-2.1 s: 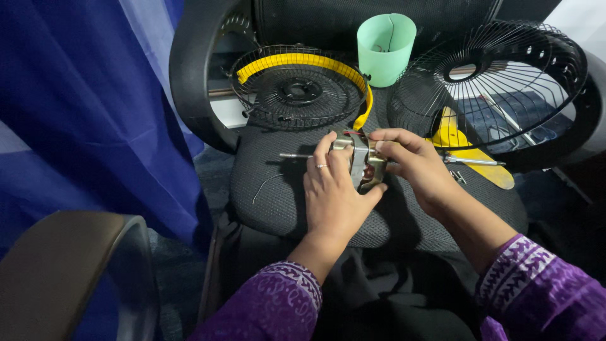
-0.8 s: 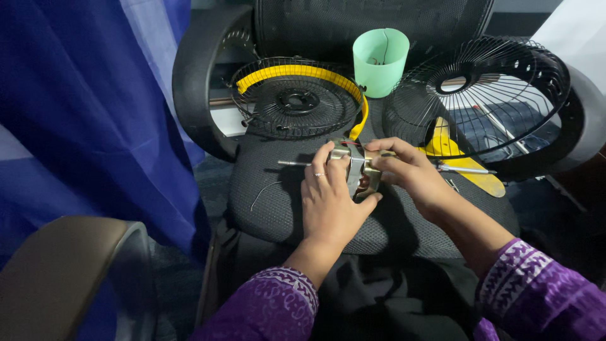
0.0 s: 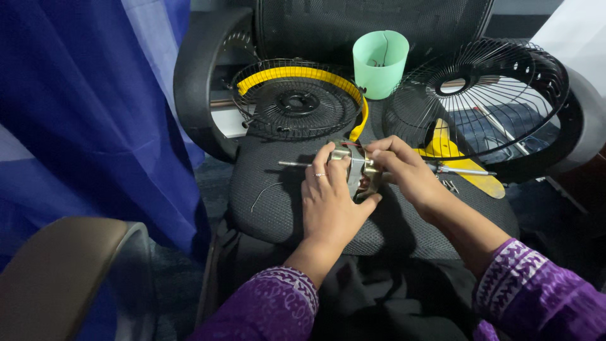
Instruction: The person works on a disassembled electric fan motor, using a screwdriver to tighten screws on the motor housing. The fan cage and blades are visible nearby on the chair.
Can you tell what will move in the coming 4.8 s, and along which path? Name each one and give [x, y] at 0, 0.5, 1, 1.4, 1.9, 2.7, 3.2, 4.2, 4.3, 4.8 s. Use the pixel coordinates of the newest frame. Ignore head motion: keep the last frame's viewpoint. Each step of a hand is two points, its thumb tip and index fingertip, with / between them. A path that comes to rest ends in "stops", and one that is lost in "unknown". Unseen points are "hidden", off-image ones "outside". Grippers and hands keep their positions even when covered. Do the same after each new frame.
left hand: [376, 198]/[343, 159] [376, 198]/[343, 159] [376, 198]/[343, 159] [375, 198]/[343, 158] [380, 187]/[343, 155] [378, 191]/[344, 158] [378, 192]/[344, 159] [376, 191]/[344, 157] [376, 185]/[343, 155] [377, 192]/[345, 158]

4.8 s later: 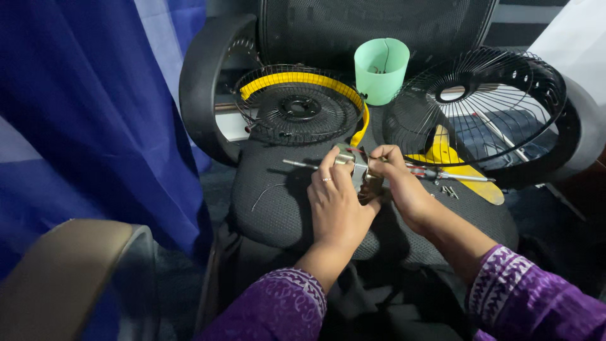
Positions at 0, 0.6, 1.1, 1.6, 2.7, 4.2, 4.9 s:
right hand: [374, 165]/[373, 158] [374, 164]/[356, 151] stops

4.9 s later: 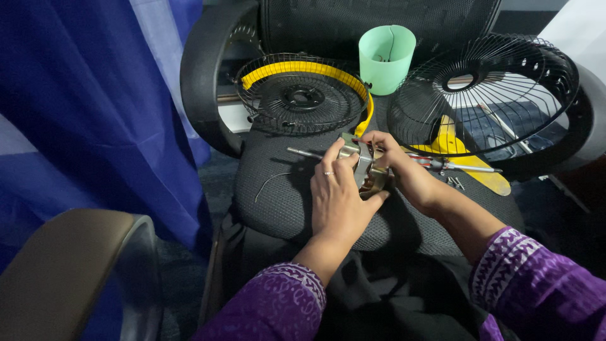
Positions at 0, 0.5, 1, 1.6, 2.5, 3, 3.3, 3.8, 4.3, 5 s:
right hand: [381, 158]/[362, 140] [384, 146]/[364, 142] [381, 163]/[363, 142] [381, 156]/[363, 142] [380, 159]/[362, 140] [380, 157]/[362, 141] [382, 161]/[361, 140] [381, 153]/[362, 142] stops

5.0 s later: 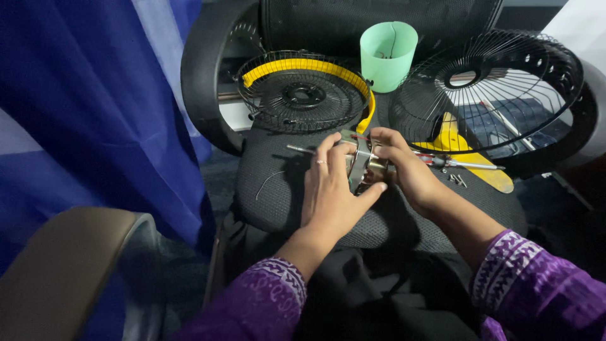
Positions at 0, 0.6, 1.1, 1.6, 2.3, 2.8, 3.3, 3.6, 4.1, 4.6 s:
metal fan motor with shaft: [359, 161] [355, 155] [359, 152] [363, 154] [360, 154] [360, 157] [360, 156] [372, 153] [352, 160] [361, 156]
left hand: [380, 189]/[348, 146] [378, 187]/[347, 143] [372, 151]/[344, 116] [375, 140]/[355, 130] [365, 155]/[340, 135] [369, 203]/[350, 131] [357, 191]/[352, 134] [373, 187]/[366, 120] [367, 156]/[330, 129] [377, 166]/[349, 142]
right hand: [381, 150]/[372, 132] [376, 144]/[368, 127] [381, 136]/[370, 124] [389, 138]/[366, 126] [382, 144]/[371, 128] [383, 137]/[371, 129] [383, 128]/[373, 131] [403, 117]/[381, 124] [381, 147]/[372, 127] [391, 147]/[374, 123]

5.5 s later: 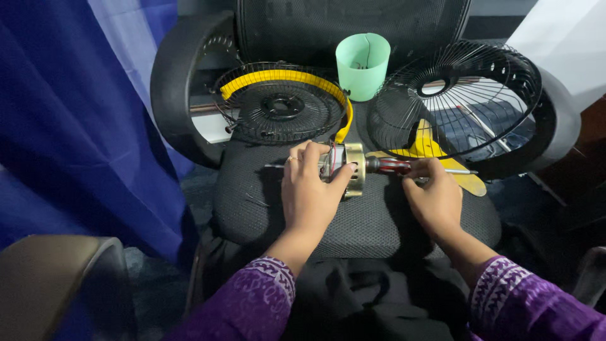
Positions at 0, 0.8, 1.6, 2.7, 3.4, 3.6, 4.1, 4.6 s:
small metal screw: hidden hidden [360, 146] [355, 147] [350, 148] stops
right hand: [408, 179]/[417, 167] [407, 185]/[411, 179] [361, 150]/[366, 144] [358, 148]/[365, 141] [353, 154]/[358, 142] [350, 154]/[354, 141] [350, 153]/[356, 145] [352, 150]/[360, 146]

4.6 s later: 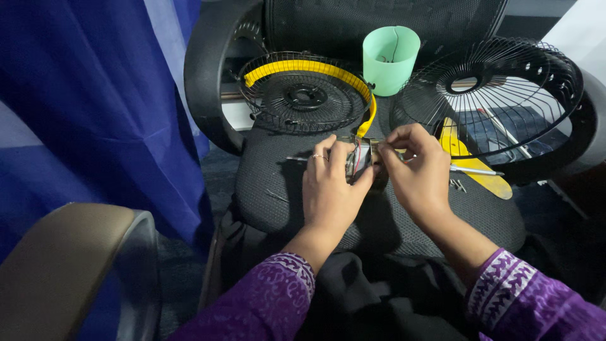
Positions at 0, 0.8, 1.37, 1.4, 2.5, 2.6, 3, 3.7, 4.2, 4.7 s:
right hand: [383, 145]/[392, 141] [382, 151]/[390, 139] [383, 148]/[403, 138] [383, 148]/[404, 139] [387, 146]/[375, 140] [392, 144]/[377, 141] stops

